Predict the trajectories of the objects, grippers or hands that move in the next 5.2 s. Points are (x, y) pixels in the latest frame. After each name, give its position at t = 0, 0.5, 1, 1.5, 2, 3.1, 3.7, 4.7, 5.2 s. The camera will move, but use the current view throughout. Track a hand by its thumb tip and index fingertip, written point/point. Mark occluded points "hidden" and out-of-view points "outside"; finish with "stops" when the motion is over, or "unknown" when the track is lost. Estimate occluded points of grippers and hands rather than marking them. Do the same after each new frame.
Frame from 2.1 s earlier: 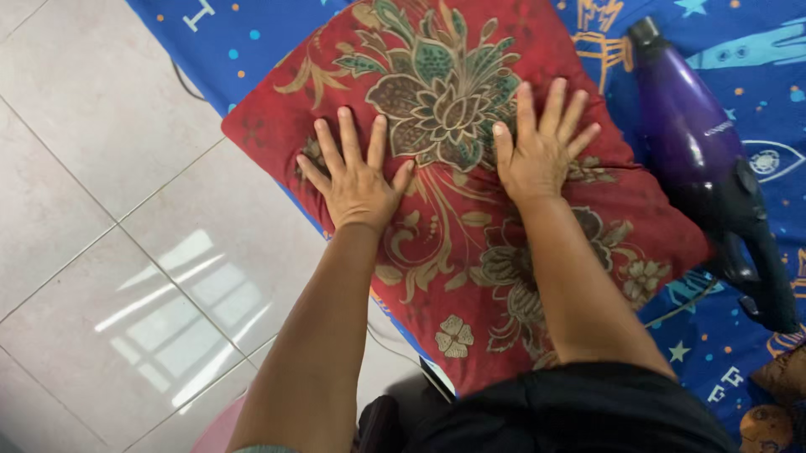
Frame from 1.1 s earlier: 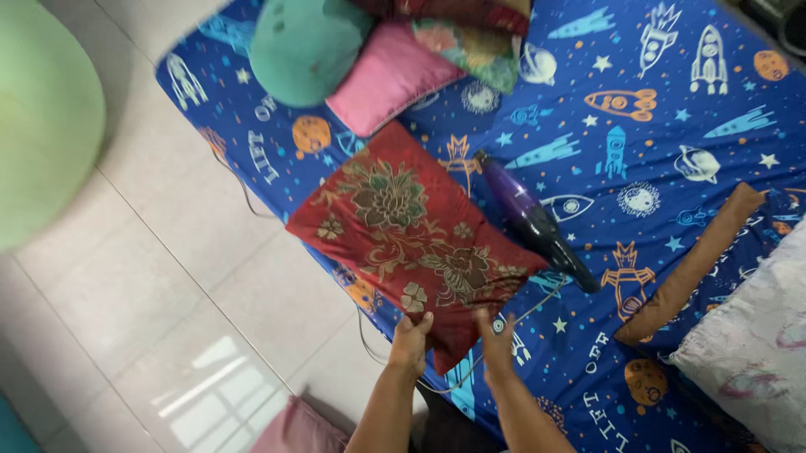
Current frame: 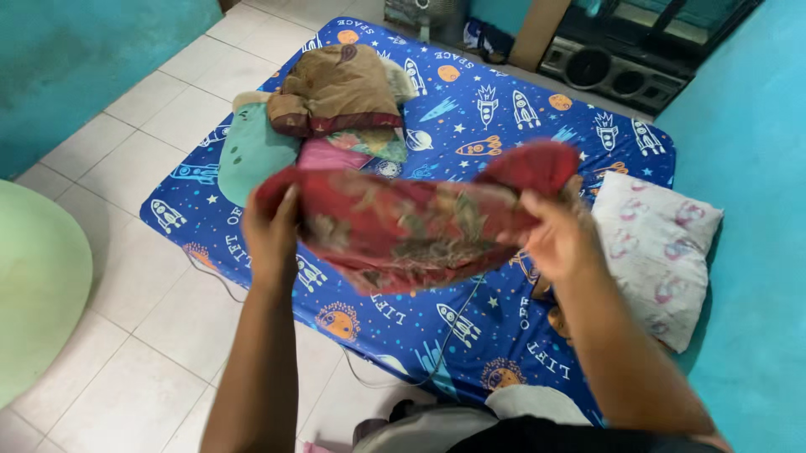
red floral pillow: (409, 226) (482, 133) (437, 210) (514, 156) (724, 60) (616, 225) (646, 281) (675, 285) (652, 279)
left hand: (294, 190)/(292, 178) (455, 18)/outside (370, 67)/(356, 55) (405, 21)/(414, 18) outside (573, 228)/(556, 218) (567, 260)/(549, 272) (619, 258)/(595, 239) (583, 271)/(549, 262)
right hand: (576, 145)/(573, 143) (609, 174)/(745, 110) (546, 261)/(534, 229) (677, 202)/(696, 171) outside (673, 271)/(685, 280) (724, 298)/(740, 322) (786, 313)/outside (754, 384)/(805, 411)

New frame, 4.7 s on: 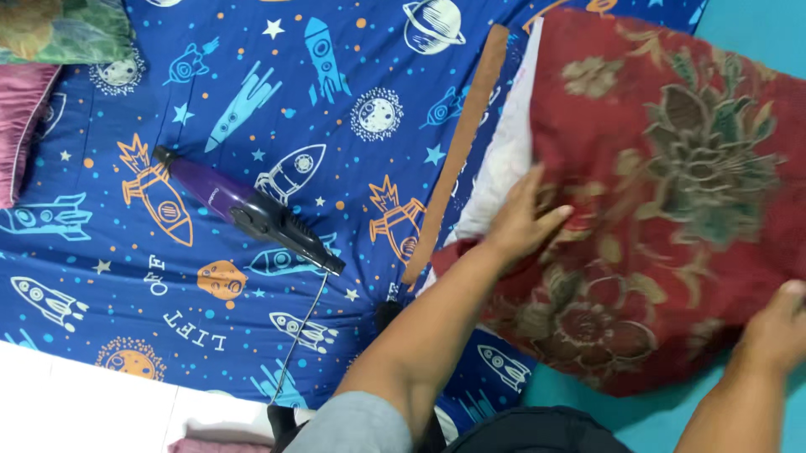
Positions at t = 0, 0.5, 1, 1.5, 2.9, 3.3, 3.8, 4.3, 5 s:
red floral pillow: (642, 208) (612, 220) (591, 192) (580, 185) outside stops
bright pink satin pillow: (23, 126) (23, 126) (23, 126) (23, 126) (23, 126) (23, 126) (23, 126) (23, 126) outside
left hand: (569, 210)/(537, 160) (496, 284)/(447, 240) (600, 254)/(612, 190) (544, 263)/(551, 219) outside outside outside outside outside
right hand: (781, 289)/(792, 295) (679, 361)/(718, 382) (652, 182)/(712, 158) (628, 200)/(658, 185) (335, 309)/(344, 267) (258, 351)/(277, 303) (147, 394)/(183, 365) outside/(23, 217) outside

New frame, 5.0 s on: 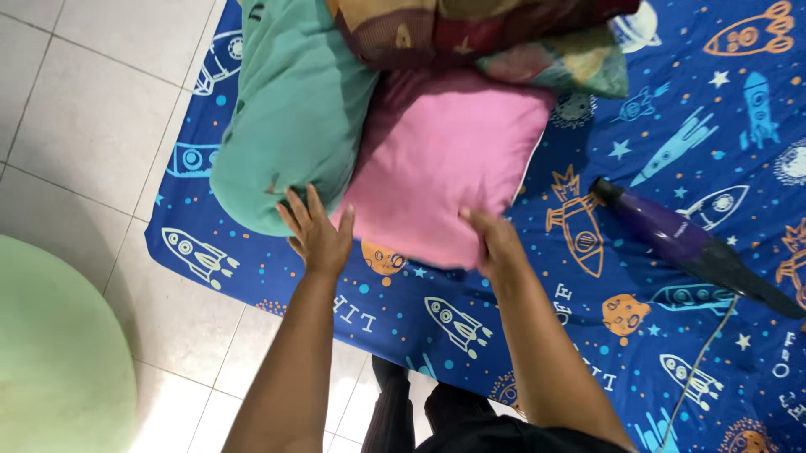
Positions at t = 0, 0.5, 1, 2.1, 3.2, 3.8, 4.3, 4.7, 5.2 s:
bright pink satin pillow: (441, 164) (536, 353) (634, 383) (545, 349) (559, 343) (554, 324) (622, 385) stops
purple and black handheld vacuum: (690, 245) (690, 245) (690, 245) (690, 245) (690, 245) (730, 218) (695, 278) (632, 334) (651, 357)
left hand: (355, 209)/(311, 185) (433, 335)/(424, 330) (554, 423)/(518, 397) (564, 404)/(501, 402) (603, 405)/(537, 404) (605, 319)/(564, 284) (613, 447)/(560, 413) outside outside
right hand: (463, 212)/(457, 207) outside/(596, 383) (730, 327)/(744, 285) outside (606, 327)/(603, 298) (770, 242)/(769, 260) (790, 330)/(799, 346) (689, 384)/(668, 327) (699, 387)/(674, 329)

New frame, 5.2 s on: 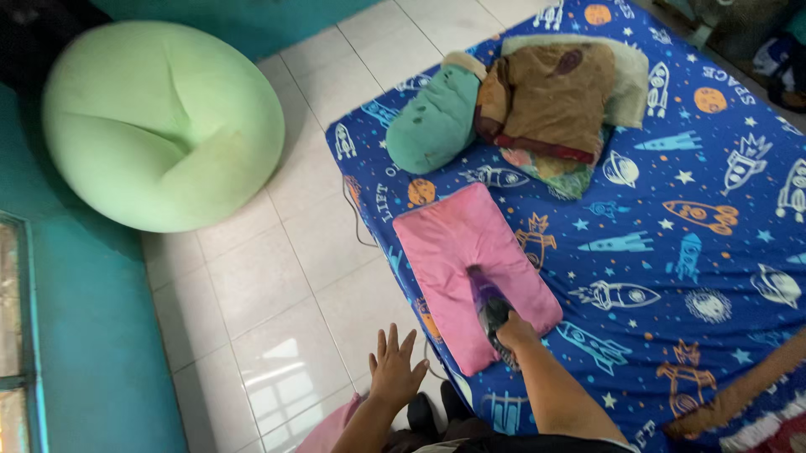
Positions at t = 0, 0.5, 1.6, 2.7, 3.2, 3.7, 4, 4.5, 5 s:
purple and black handheld vacuum: (492, 308) (489, 286) (496, 343) (487, 344) (489, 331) (486, 331) (500, 363) (492, 349) (491, 353)
left hand: (428, 364)/(412, 332) (426, 320)/(406, 290) (440, 361)/(432, 323) (457, 376)/(445, 343) (458, 374)/(444, 343) (462, 378)/(449, 345) (464, 385)/(454, 351) (463, 391)/(453, 356) (460, 392)/(450, 359)
right hand: (502, 327)/(510, 306) (494, 309)/(505, 292) (507, 385)/(518, 364) (505, 388)/(515, 364) (493, 365)/(502, 351) (495, 370)/(504, 347) (519, 407)/(520, 380) (497, 379)/(504, 365) (493, 389)/(504, 372)

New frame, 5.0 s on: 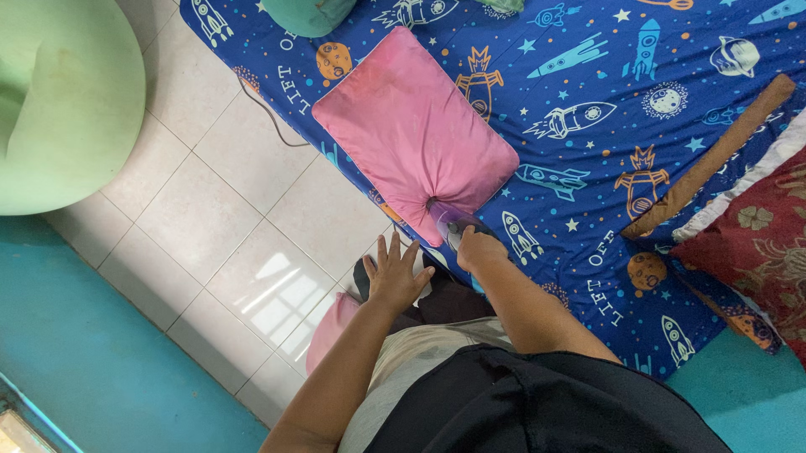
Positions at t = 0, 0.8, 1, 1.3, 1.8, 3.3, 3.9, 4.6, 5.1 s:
purple and black handheld vacuum: (455, 225) (465, 249) (470, 260) (474, 271) (509, 278) (480, 213) (485, 229) (461, 224) (395, 149)
left hand: (433, 272)/(416, 242) (440, 285)/(431, 250) (443, 291)/(437, 254) (437, 297)/(431, 260) (436, 283)/(430, 246) (421, 266)/(415, 228) (417, 270)/(411, 228) (424, 276)/(417, 234) (393, 243)/(366, 213)
right hand: (467, 253)/(475, 233) (490, 282)/(493, 259) (495, 296)/(499, 268) (488, 301)/(503, 279) (522, 303)/(536, 285) (480, 242)/(491, 236) (495, 259)/(502, 247) (478, 259)/(496, 232) (417, 169)/(422, 146)

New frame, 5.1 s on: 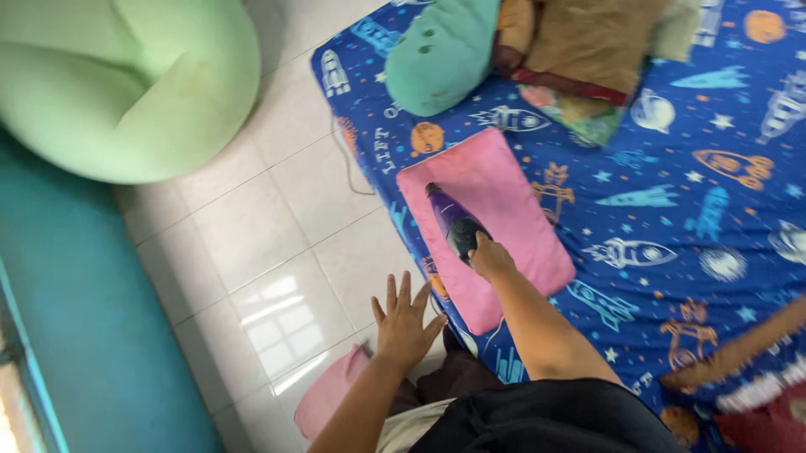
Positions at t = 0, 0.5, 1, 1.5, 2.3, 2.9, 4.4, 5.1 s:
purple and black handheld vacuum: (458, 226) (453, 215) (470, 262) (487, 280) (507, 300) (485, 223) (488, 261) (485, 257)
left hand: (444, 320)/(426, 283) (434, 310)/(416, 278) (450, 328)/(432, 292) (460, 335)/(448, 298) (463, 329)/(449, 294) (450, 304)/(437, 270) (465, 331)/(455, 294) (460, 327)/(446, 293)
right hand: (472, 252)/(483, 233) (464, 239)/(474, 218) (483, 287)/(490, 264) (506, 301)/(515, 279) (538, 334)/(546, 305) (496, 243)/(511, 223) (504, 289)/(518, 269) (498, 280)/(508, 260)

